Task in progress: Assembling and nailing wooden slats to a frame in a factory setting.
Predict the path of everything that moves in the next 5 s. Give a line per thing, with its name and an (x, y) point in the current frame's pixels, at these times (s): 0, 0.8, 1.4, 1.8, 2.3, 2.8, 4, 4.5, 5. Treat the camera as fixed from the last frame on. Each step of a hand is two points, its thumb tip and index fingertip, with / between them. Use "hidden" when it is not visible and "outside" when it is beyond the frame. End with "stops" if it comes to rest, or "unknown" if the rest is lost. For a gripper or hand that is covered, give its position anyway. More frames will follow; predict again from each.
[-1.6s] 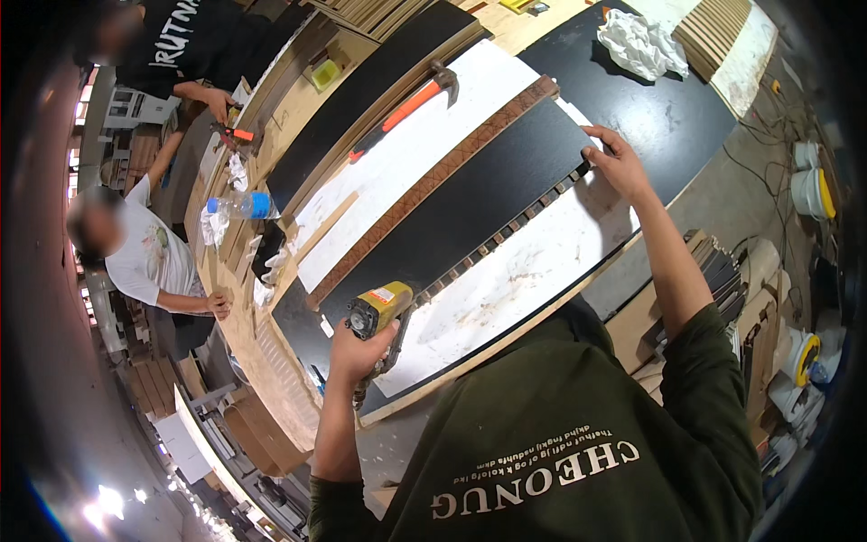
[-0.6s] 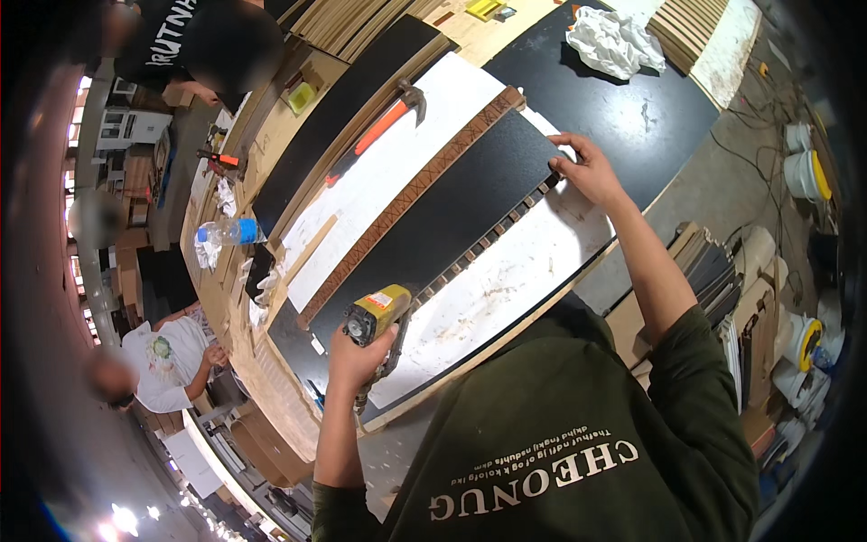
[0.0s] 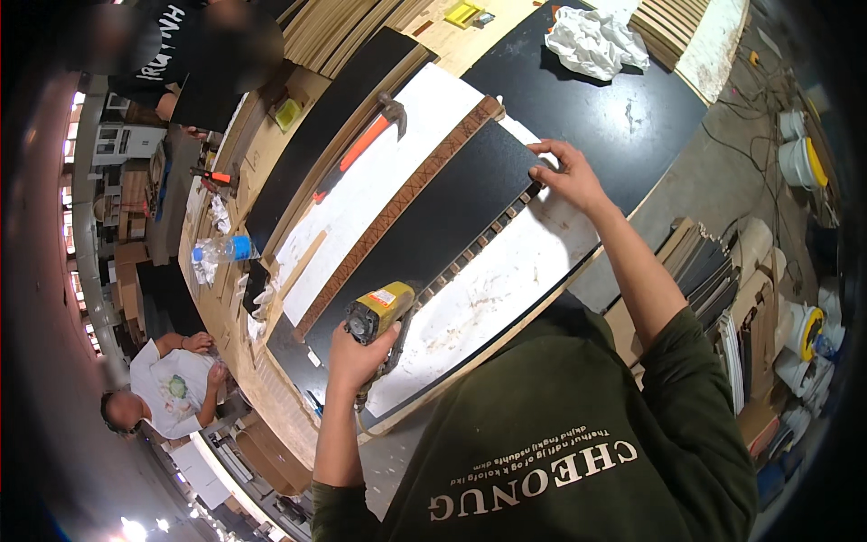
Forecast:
yellow pneumatic nail gun: (381, 312) (394, 294) (410, 278) (420, 266) (433, 248) (447, 229) (479, 195) (487, 176) (504, 163)
left hand: (394, 327)/(385, 322) (408, 312)/(395, 310) (420, 297)/(405, 290) (433, 283)/(416, 275) (445, 266)/(430, 258) (460, 251)/(441, 242) (489, 212)/(470, 210) (499, 196)/(481, 195) (510, 183)/(491, 182)
right hand: (533, 173)/(530, 151) (530, 175)/(527, 152) (531, 174)/(527, 153) (533, 172)/(526, 152) (530, 173)/(523, 155) (529, 175)/(523, 157) (534, 166)/(518, 154) (539, 164)/(523, 150) (547, 162)/(535, 143)

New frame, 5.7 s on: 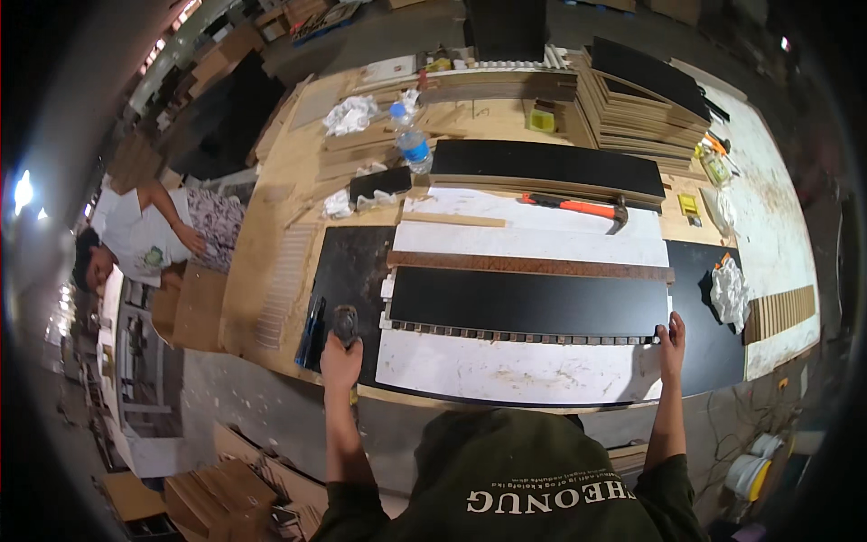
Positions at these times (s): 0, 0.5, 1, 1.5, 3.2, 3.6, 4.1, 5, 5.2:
black panel with wooden slats: (528, 304) (528, 304) (528, 304) (531, 316) (548, 303) (545, 322) (547, 329) (550, 319) (555, 321)
left hand: (360, 341)/(347, 336) (271, 307)/(263, 276) (154, 448)/(128, 407) (407, 284)/(399, 283) (402, 285)/(395, 280) (395, 297)/(386, 296) (369, 300)/(368, 302) (391, 321)/(387, 308) (396, 317)/(394, 304)
right hand: (661, 327)/(673, 312) (658, 319)/(680, 307) (661, 307)/(677, 298) (661, 304)/(673, 307) (692, 310)/(701, 304) (692, 324)/(695, 320) (699, 327)/(691, 323) (670, 349)/(675, 341) (667, 349)/(675, 339)

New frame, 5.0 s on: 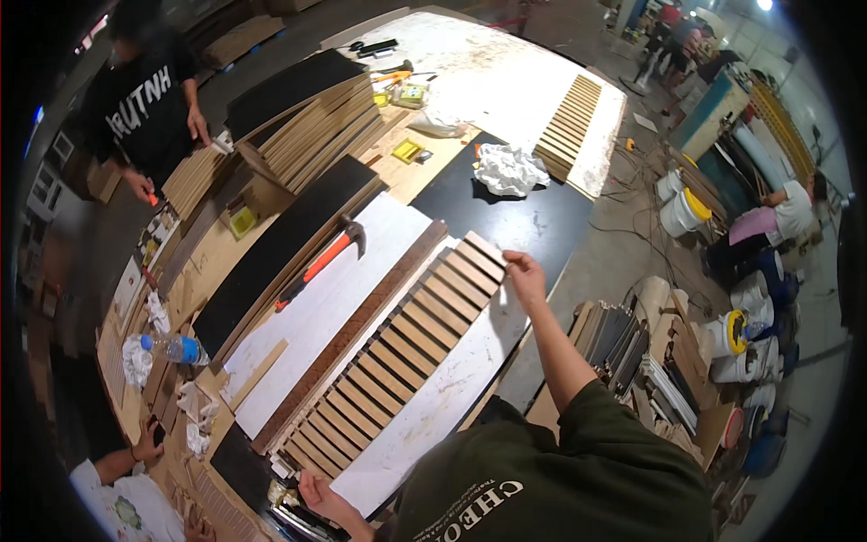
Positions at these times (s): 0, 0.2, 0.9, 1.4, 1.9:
black panel with wooden slats: (396, 358) (404, 351) (373, 375) (347, 398) (369, 367)
left hand: (314, 479)/(301, 473) (314, 470)/(302, 463) (315, 466)/(299, 464) (300, 472)/(288, 461) (286, 475)/(282, 469)
right hand: (507, 263)/(505, 252) (505, 266)/(503, 250) (502, 214)/(496, 213) (495, 205)/(493, 201) (500, 217)/(497, 212)

